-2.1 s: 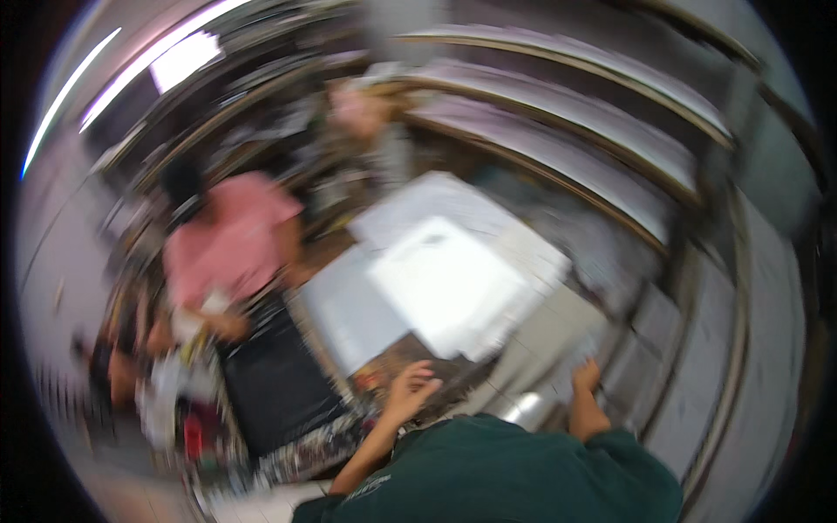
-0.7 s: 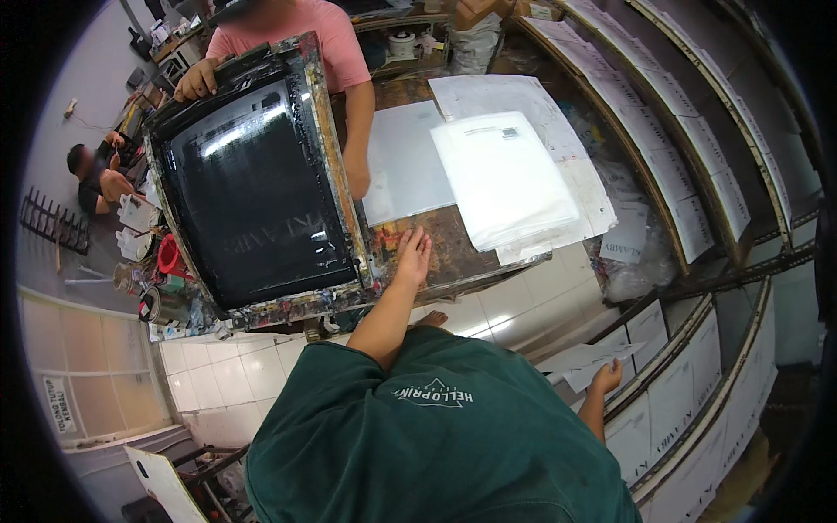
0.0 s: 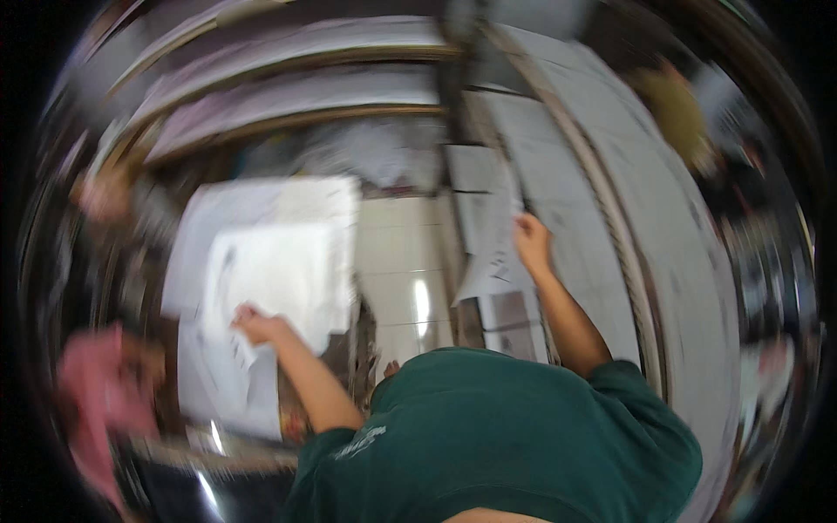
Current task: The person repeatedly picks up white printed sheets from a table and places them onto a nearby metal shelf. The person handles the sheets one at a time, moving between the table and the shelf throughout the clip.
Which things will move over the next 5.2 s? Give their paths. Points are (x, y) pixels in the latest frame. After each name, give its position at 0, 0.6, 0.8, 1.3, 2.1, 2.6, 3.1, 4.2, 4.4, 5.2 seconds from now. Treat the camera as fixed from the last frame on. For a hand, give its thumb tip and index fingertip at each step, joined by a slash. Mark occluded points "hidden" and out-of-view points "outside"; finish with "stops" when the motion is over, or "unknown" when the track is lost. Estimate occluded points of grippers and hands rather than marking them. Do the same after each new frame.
white KLAMBY printed sheet: (494, 246) (689, 407) (704, 460) (682, 427) (680, 418) (702, 435) stops
white KLAMBY printed sheet: (229, 360) (331, 202) (349, 214) (431, 264) (460, 302) (446, 292) (433, 259) (500, 302) (504, 315) (491, 315)
left hand: (241, 312)/(240, 312) (335, 189)/(351, 177) (346, 193)/(364, 183) (378, 262)/(388, 253) (395, 270)/(410, 266) (395, 259)/(414, 253) (397, 262)/(415, 256) (373, 352)/(387, 344) (358, 356)/(371, 350) (345, 351)/(354, 350)
right hand: (520, 229)/(518, 218) (788, 408)/(795, 387) unknown

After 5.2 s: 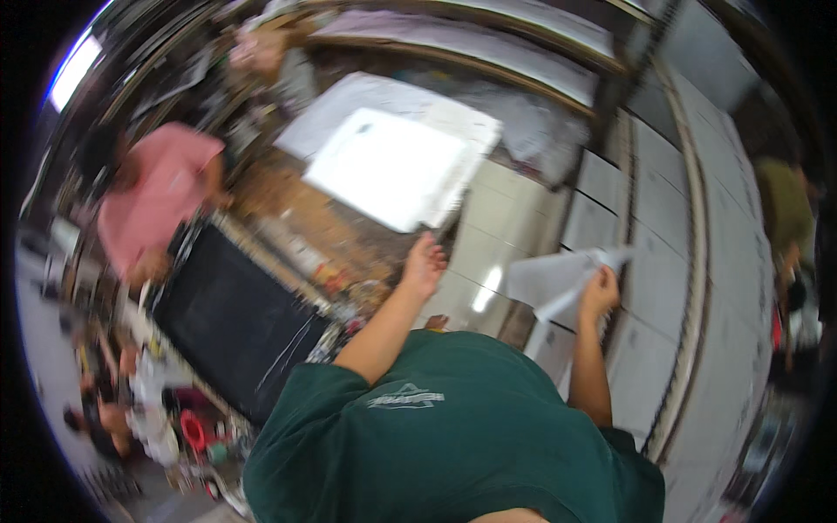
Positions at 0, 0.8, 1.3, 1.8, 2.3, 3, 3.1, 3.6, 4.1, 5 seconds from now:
white KLAMBY printed sheet: (560, 281) (557, 282) (559, 270) (666, 307) outside outside outside outside outside hidden
white KLAMBY printed sheet: hidden hidden (295, 252) (382, 152) (521, 160) (560, 293) (549, 296) (547, 294) (557, 243) (525, 160)
left hand: (428, 234)/(433, 242) (384, 244)/(385, 247) (329, 236)/(338, 229) (406, 126)/(409, 138) (543, 148)/(536, 152) (547, 215)/(549, 218) (540, 214)/(542, 218) (536, 214)/(541, 220) (548, 196)/(549, 197) (542, 185)/(544, 197)
right hand: (601, 272)/(604, 265) (600, 250)/(601, 246) (606, 252)/(606, 246) (688, 330)/(707, 309) unknown

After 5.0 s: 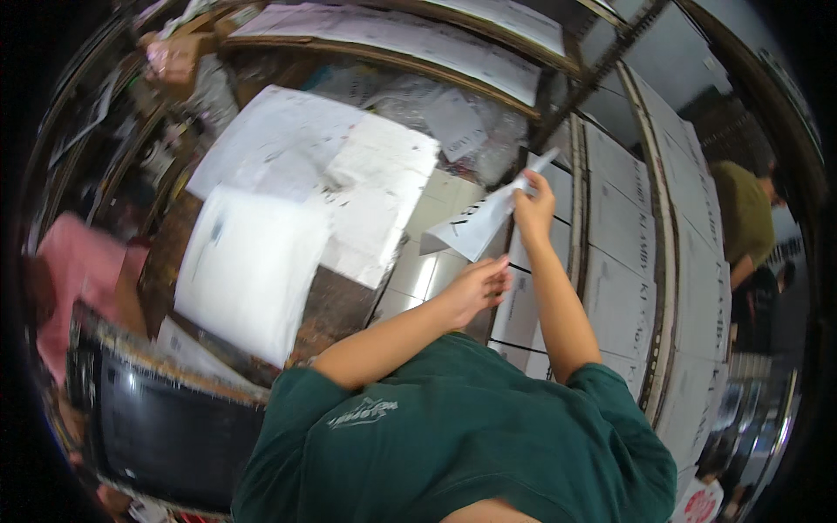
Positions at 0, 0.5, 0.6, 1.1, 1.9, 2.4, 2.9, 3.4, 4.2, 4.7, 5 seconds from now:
white KLAMBY printed sheet: (481, 220) (523, 154) (537, 149) (622, 195) (628, 208) (612, 176) (607, 150) stops
left hand: (503, 256)/(504, 266) (389, 187)/(381, 188) (376, 187)/(365, 188) (350, 195)/(341, 204) (340, 199)/(328, 211) (348, 188)/(335, 204) (370, 193)/(359, 198) (349, 226)/(341, 236) (358, 226)/(331, 228) (344, 219)/(319, 215) (336, 218)/(303, 222)
right hand: (517, 188)/(524, 172) (553, 142)/(546, 126) (580, 147)/(574, 132) (664, 190)/(665, 190) (667, 198)/(668, 198) (638, 180)/(640, 178) (537, 141)/(536, 132) (504, 188)/(495, 185) (495, 219)/(492, 213) (454, 249)/(453, 241) (440, 259)/(439, 253)

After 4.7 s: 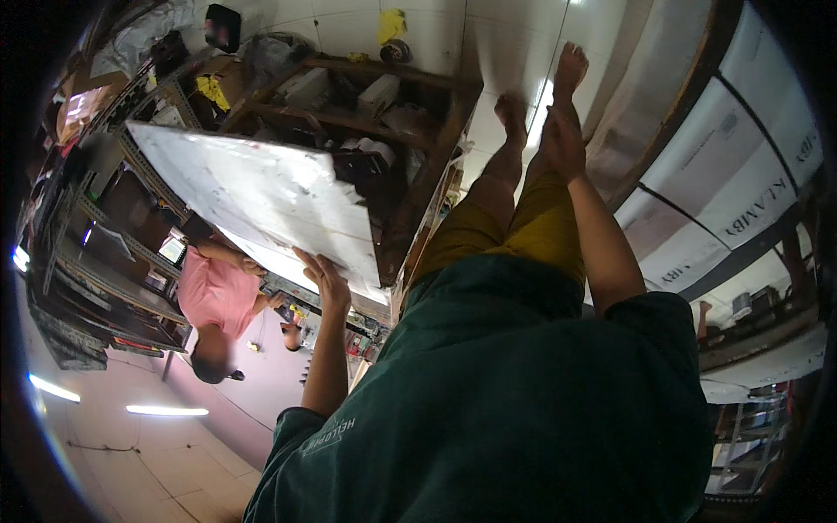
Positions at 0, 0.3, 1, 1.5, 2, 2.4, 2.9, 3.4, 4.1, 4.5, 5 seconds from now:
white KLAMBY printed sheet: hidden hidden hidden hidden hidden hidden (290, 327) (233, 284) (224, 281) (249, 281) (262, 276)
left hand: (318, 257)/(295, 248) (309, 266)/(290, 258) (313, 274)/(321, 271) (312, 278)/(321, 277) (320, 261)/(293, 252) (332, 256)/(314, 243) (331, 313)/(329, 273) (254, 232)/(247, 237) (347, 194)/(255, 185) (389, 219)/(315, 211) (381, 225)/(363, 216)
right hand: (551, 125)/(552, 106) (527, 132)/(528, 116) (374, 186)/(348, 164) (369, 184)/(352, 162) (421, 122)/(425, 96) (552, 145)/(559, 128) (642, 29)/(647, 12) (605, 46)/(602, 10) (641, 173)/(656, 141) (623, 211)/(636, 178) (640, 250)/(653, 228)

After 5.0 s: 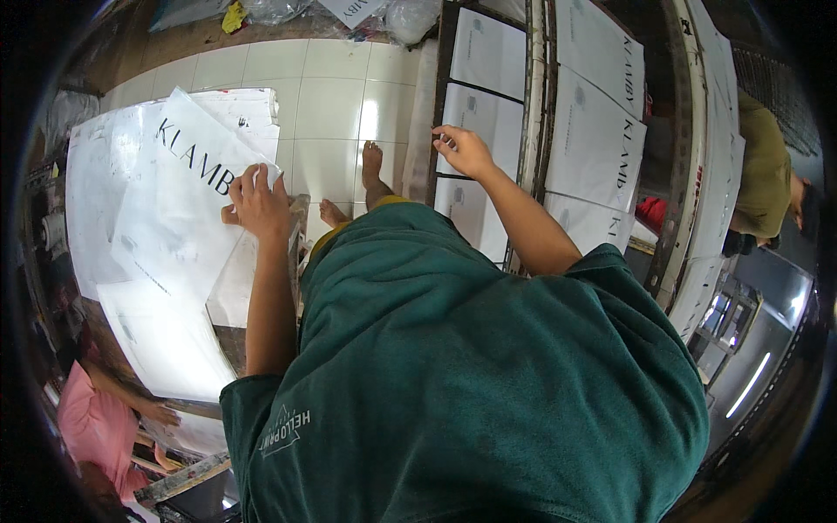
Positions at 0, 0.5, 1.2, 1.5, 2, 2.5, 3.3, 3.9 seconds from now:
white KLAMBY printed sheet: (180, 199) (184, 181) (156, 236) (263, 25) outside outside (386, 5) outside
left hand: (276, 176)/(265, 167) (263, 159)/(262, 151) (309, 164)/(268, 132) (249, 248)/(225, 247) (260, 263)/(232, 268) (254, 267)/(226, 272) (190, 314)/(186, 297) (163, 321)/(162, 306)
right hand: (440, 145)/(440, 134) (410, 110)/(408, 95) outside outside outside outside outside outside

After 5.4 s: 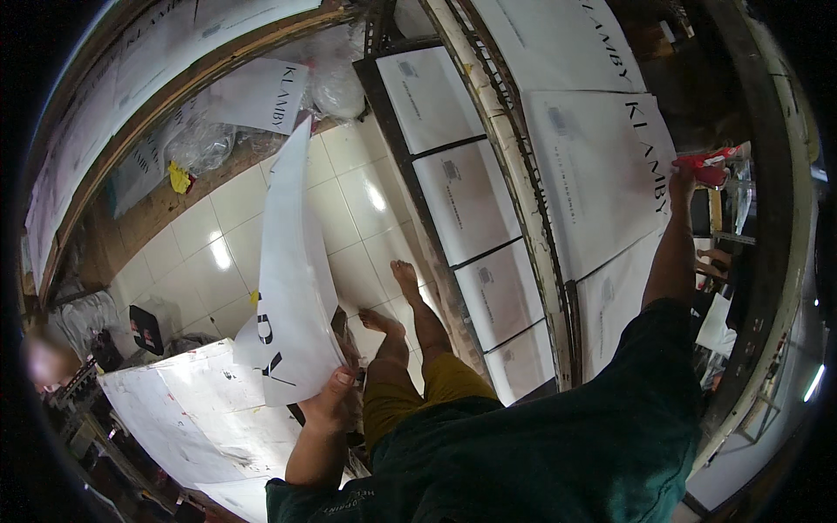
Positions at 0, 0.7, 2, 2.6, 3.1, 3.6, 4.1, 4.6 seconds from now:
white KLAMBY printed sheet: (602, 177) (603, 179) hidden hidden hidden hidden hidden (644, 274)
white KLAMBY printed sheet: (288, 281) (310, 261) (331, 232) (367, 179) (386, 175) (387, 175) (379, 228) (454, 344)
white KLAMBY printed sheet: hidden hidden hidden hidden hidden outside (255, 522) outside
left hand: (342, 374)/(315, 337) (364, 360)/(343, 326) outside/(260, 514) (314, 495)/(305, 478) (311, 474)/(307, 462) (309, 515)/(302, 502) (245, 486)/(242, 479) (228, 477)/(223, 466)
right hand: (677, 172)/(673, 160) (677, 171)/(675, 158) (313, 97)/(302, 94) (362, 130)/(361, 127) (382, 157)/(372, 150) (376, 162)/(367, 153) (383, 197)/(362, 183) (524, 324)/(510, 301)

